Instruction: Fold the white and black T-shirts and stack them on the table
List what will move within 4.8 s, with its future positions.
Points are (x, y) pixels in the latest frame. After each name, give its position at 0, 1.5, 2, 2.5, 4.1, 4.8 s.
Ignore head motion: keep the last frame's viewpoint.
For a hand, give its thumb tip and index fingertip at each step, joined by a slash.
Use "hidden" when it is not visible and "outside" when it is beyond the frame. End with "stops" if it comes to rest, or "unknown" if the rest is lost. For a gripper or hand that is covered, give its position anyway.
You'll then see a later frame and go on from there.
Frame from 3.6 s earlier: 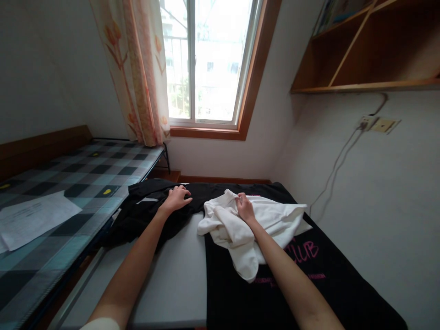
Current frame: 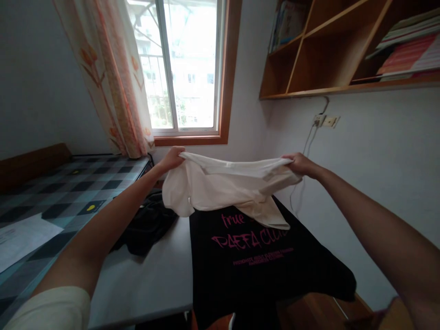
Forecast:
white T-shirt: (230, 186) (230, 183) (240, 164) (247, 207) (231, 220) (232, 227)
left hand: (189, 159)/(184, 160) (185, 164)/(187, 165) (186, 148)/(191, 147) (192, 143)/(196, 148) (201, 169)/(200, 170) (188, 180)/(184, 181)
right hand: (276, 164)/(278, 166) (267, 172)/(269, 173) (308, 130)/(307, 130) unknown

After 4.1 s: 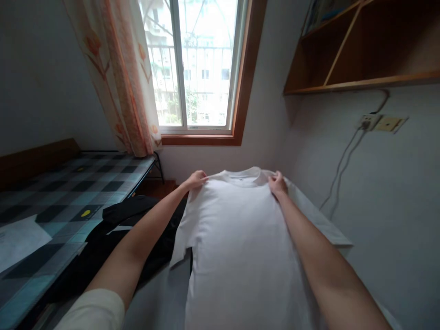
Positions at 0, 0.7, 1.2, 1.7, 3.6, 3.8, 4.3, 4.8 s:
white T-shirt: (244, 252) (245, 257) (250, 259) (250, 258) (265, 295) (267, 297) (275, 312) (270, 312)
left hand: (210, 179)/(207, 180) (193, 190)/(188, 191) (180, 203)/(176, 203) (181, 205)/(172, 205) (199, 273)/(194, 250) (200, 284)/(194, 257) (198, 329)/(198, 298) (178, 289)/(177, 276)
right hand: (264, 175)/(269, 170) (261, 202)/(264, 197) (295, 206)/(303, 198) (290, 204)/(291, 201) unknown

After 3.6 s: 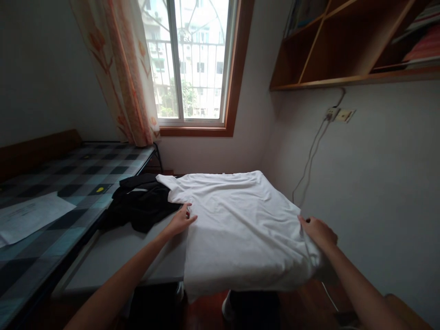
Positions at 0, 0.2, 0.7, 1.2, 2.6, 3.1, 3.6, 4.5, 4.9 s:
white T-shirt: (241, 229) (242, 229) (244, 231) (241, 232) hidden (226, 201) (244, 208) stops
black Nike T-shirt: (139, 202) (139, 202) (139, 202) (139, 202) hidden hidden (155, 200) (216, 176) (231, 212)
black garment with yellow logo: hidden hidden hidden hidden hidden hidden hidden (143, 206) (134, 202)
left hand: (196, 216)/(192, 206) (197, 221)/(192, 210) (196, 237)/(195, 228) (182, 221)/(181, 218) unknown

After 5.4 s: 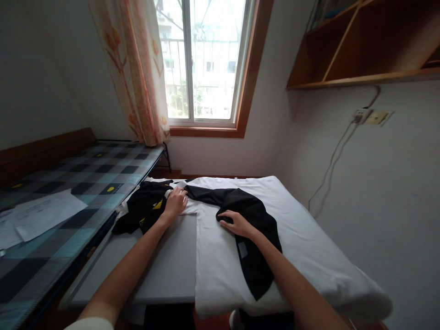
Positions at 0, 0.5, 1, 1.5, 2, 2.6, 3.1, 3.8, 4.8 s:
black Nike T-shirt: (251, 225) (251, 226) (252, 226) (245, 229) (222, 226) (216, 223) (230, 223) (225, 228) (223, 234)
black garment with yellow logo: (144, 207) (144, 212) (147, 210) (139, 216) stops
left hand: (187, 197)/(188, 193) (160, 198)/(158, 193) (167, 193)/(166, 191) (230, 219)/(228, 201) (192, 206)/(198, 190) (179, 208)/(183, 201) (188, 198)/(186, 190) (196, 192)/(198, 190) (217, 189)/(215, 166)
right hand: (221, 223)/(217, 218) (221, 223)/(217, 218) (222, 223)/(217, 214) (253, 210)/(247, 199) (249, 211)/(249, 207) (268, 169)/(269, 171) (300, 165)/(306, 164) (253, 205)/(248, 196) (223, 172)/(219, 173)

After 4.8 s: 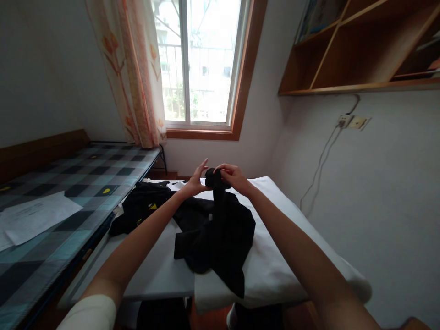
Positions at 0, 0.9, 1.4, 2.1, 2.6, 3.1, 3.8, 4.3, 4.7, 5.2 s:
black Nike T-shirt: (220, 229) (217, 219) (210, 224) (227, 199) (224, 192) (225, 202) (257, 161) (256, 235) (254, 240) (250, 232)
left hand: (214, 188)/(212, 166) (207, 166)/(205, 169) (185, 159)/(184, 161) (180, 171)/(178, 171) (181, 184)/(181, 181) (179, 179)/(181, 178) (198, 153)/(196, 148) (206, 181)/(206, 179) (210, 193)/(207, 190) (217, 187)/(215, 186)
right hand: (220, 171)/(217, 172) (189, 255)/(184, 226) (218, 196)/(224, 206) (263, 182)/(260, 180) (267, 169)/(262, 165) (262, 191)/(262, 187) unknown

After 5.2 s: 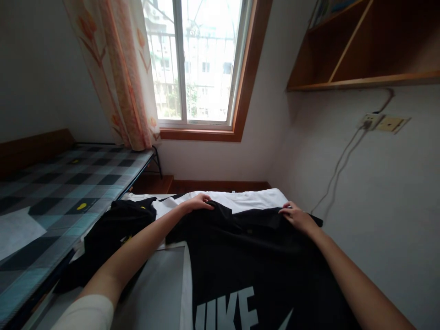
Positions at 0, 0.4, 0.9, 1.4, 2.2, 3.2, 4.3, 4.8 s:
black Nike T-shirt: (258, 273) (247, 249) (245, 255) (248, 258) (258, 280) (279, 299) (264, 290) (264, 290)
black garment with yellow logo: (113, 234) (113, 234) (113, 234) (113, 234) (113, 234) (113, 234) (119, 249) (122, 246)
left hand: (215, 208)/(212, 206) (203, 185)/(199, 186) (179, 202)/(184, 192) (179, 203)/(181, 196) (199, 247)/(197, 239) outside/(222, 298) (136, 242)/(133, 223) (134, 224)/(138, 218)
right hand: (284, 213)/(279, 212) (267, 184)/(269, 183) (261, 197)/(261, 189) (288, 202)/(289, 207) (304, 241)/(311, 246) unknown

